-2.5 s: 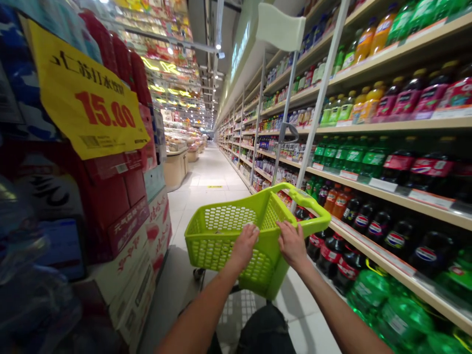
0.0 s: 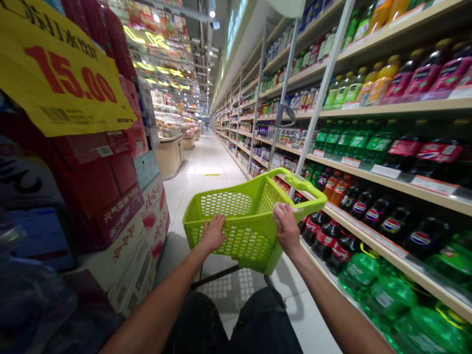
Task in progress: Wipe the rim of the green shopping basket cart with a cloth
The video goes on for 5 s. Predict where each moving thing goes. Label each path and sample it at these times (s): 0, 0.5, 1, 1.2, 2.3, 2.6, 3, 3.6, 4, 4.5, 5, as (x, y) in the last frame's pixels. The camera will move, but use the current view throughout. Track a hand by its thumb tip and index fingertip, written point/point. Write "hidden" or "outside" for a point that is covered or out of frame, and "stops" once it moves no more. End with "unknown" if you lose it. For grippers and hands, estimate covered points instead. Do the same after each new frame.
green shopping basket cart: (249, 221) (248, 221) (248, 221) (248, 221) (248, 218) (248, 219) (247, 217) (246, 219) (244, 217) (245, 212) (245, 212)
pale patterned cloth: (280, 210) (244, 243) (223, 249) (212, 257) (205, 220) (220, 242) (235, 248) (254, 224) (280, 202) (280, 233) (270, 227)
left hand: (220, 236)/(226, 218) (238, 245)/(240, 238) (222, 255)/(221, 252) (217, 256)/(216, 250) (184, 238)/(187, 223) (197, 240)/(204, 222) (208, 240)/(216, 221) (228, 241)/(236, 222) (235, 238)/(242, 218) (271, 235)/(277, 228) (277, 212)/(284, 220)
right hand: (277, 230)/(268, 219) (250, 237)/(248, 228) (232, 239)/(227, 238) (217, 243)/(216, 243) (210, 239)/(204, 235) (227, 249)/(221, 247) (240, 247)/(233, 244) (265, 236)/(257, 231) (289, 223)/(282, 215) (290, 232)/(280, 223) (269, 241)/(270, 219)

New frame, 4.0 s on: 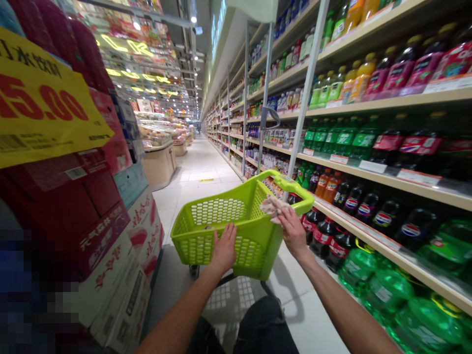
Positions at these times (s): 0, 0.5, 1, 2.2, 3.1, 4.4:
green shopping basket cart: (236, 226) (237, 222) (237, 222) (237, 219) (239, 215) (245, 203)
pale patterned cloth: (273, 207) (274, 240) (263, 235) (289, 201) (259, 207) (244, 225)
left hand: (229, 249)/(236, 227) (265, 243)/(271, 235) (269, 220)/(277, 227) (230, 245)/(228, 222) (220, 248)/(218, 225) (231, 259)/(228, 236)
right hand: (282, 228)/(275, 221) (283, 239)/(273, 230) (263, 250)/(263, 227) (286, 208)/(279, 203) (260, 211)/(252, 207) (249, 226)/(240, 223)

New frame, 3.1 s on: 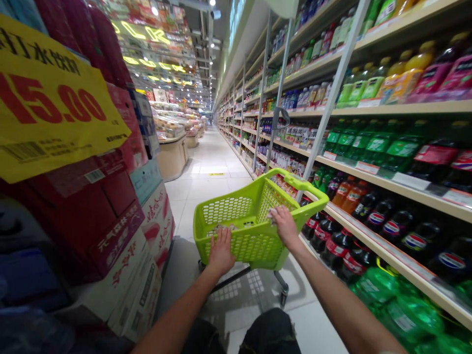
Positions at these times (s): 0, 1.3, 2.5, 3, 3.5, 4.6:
green shopping basket cart: (252, 224) (260, 211) (259, 217) stops
pale patterned cloth: (273, 216) (256, 233) (260, 245) (249, 240) (250, 242) (278, 262)
left hand: (231, 256)/(229, 231) (242, 269)/(239, 244) (235, 262)/(242, 242) (233, 256)/(241, 242) (229, 258)/(240, 241) (234, 263)/(246, 246)
right hand: (274, 220)/(265, 215) (261, 235)/(252, 230) (263, 253)/(255, 243) (260, 254)/(252, 245) (261, 255)/(252, 245) (287, 274)/(278, 262)

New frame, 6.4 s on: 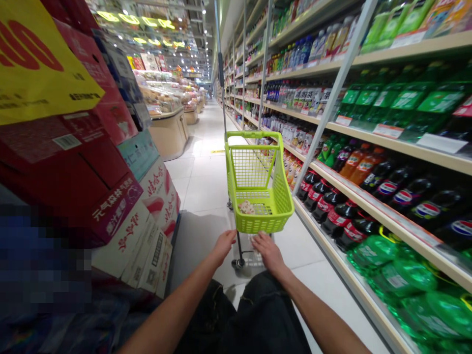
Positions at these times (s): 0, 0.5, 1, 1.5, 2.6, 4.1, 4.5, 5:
green shopping basket cart: (257, 188) (258, 186) (255, 186) (254, 186) (249, 188) (232, 193) (232, 195) (235, 197)
pale patterned cloth: (255, 241) (273, 223) (288, 200) (274, 210) (290, 211) hidden hidden hidden
left hand: (236, 229)/(239, 231) (245, 229)/(251, 215) (239, 227)/(244, 211) (234, 229)/(241, 210) (253, 226)/(261, 208) (240, 208)/(245, 189) (207, 189)/(216, 182) (212, 192)/(220, 187)
right hand: (258, 241)/(250, 238) (280, 233)/(271, 226) (289, 218)/(281, 207) (275, 222)/(265, 213) (292, 223)/(285, 207) (245, 195)/(246, 183) (258, 210)/(257, 199) (260, 211)/(257, 201)

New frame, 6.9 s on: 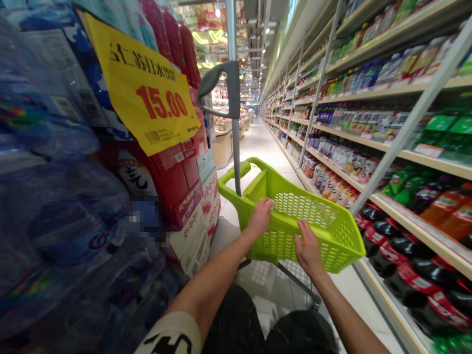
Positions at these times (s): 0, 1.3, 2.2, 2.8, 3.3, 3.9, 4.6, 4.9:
green shopping basket cart: (289, 221) (279, 213) (280, 213) (281, 212) (282, 213) (285, 221) (281, 225) (280, 225)
pale patterned cloth: hidden (282, 224) (310, 230) (314, 232) (308, 230) (280, 213) (235, 149) (233, 137)
left hand: (276, 213)/(282, 207) (280, 225)/(276, 227) (266, 222)/(270, 207) (268, 224)/(273, 208) (268, 225)/(274, 208) (279, 217)/(277, 215) (228, 202)/(236, 188) (226, 203)/(236, 189)
right hand: (295, 235)/(295, 220) (287, 228)/(283, 215) (319, 241)/(311, 227) (328, 245)/(321, 230) (317, 245)/(309, 228) (286, 209)/(280, 200) (236, 165)/(225, 161) (236, 154)/(227, 147)

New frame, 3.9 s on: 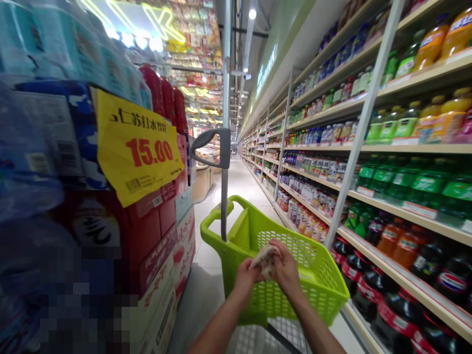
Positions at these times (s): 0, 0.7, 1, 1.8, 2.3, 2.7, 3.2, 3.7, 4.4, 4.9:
green shopping basket cart: (271, 270) (267, 275) (266, 275) (271, 264) (271, 266) (269, 259) stops
pale patterned cloth: (265, 261) (220, 194) (218, 184) (237, 252) (255, 266) (275, 267) (295, 288) (310, 311) (340, 293) (316, 283)
left hand: (265, 266)/(262, 264) (209, 251)/(218, 232) (206, 252)/(218, 233) (207, 255)/(218, 235) (222, 268)/(228, 245) (248, 282)/(256, 262) (262, 278)/(268, 259) (279, 291)/(285, 272) (295, 305)/(304, 286) (279, 297)/(286, 278)
right hand: (270, 255)/(264, 245) (220, 210)/(209, 206) (221, 200)/(212, 193) (233, 271)/(225, 264) (252, 282)/(243, 275) (277, 291)/(266, 281) (295, 303)/(282, 290) (312, 319)/(299, 305) (348, 319)/(334, 296) (322, 307)/(308, 287)

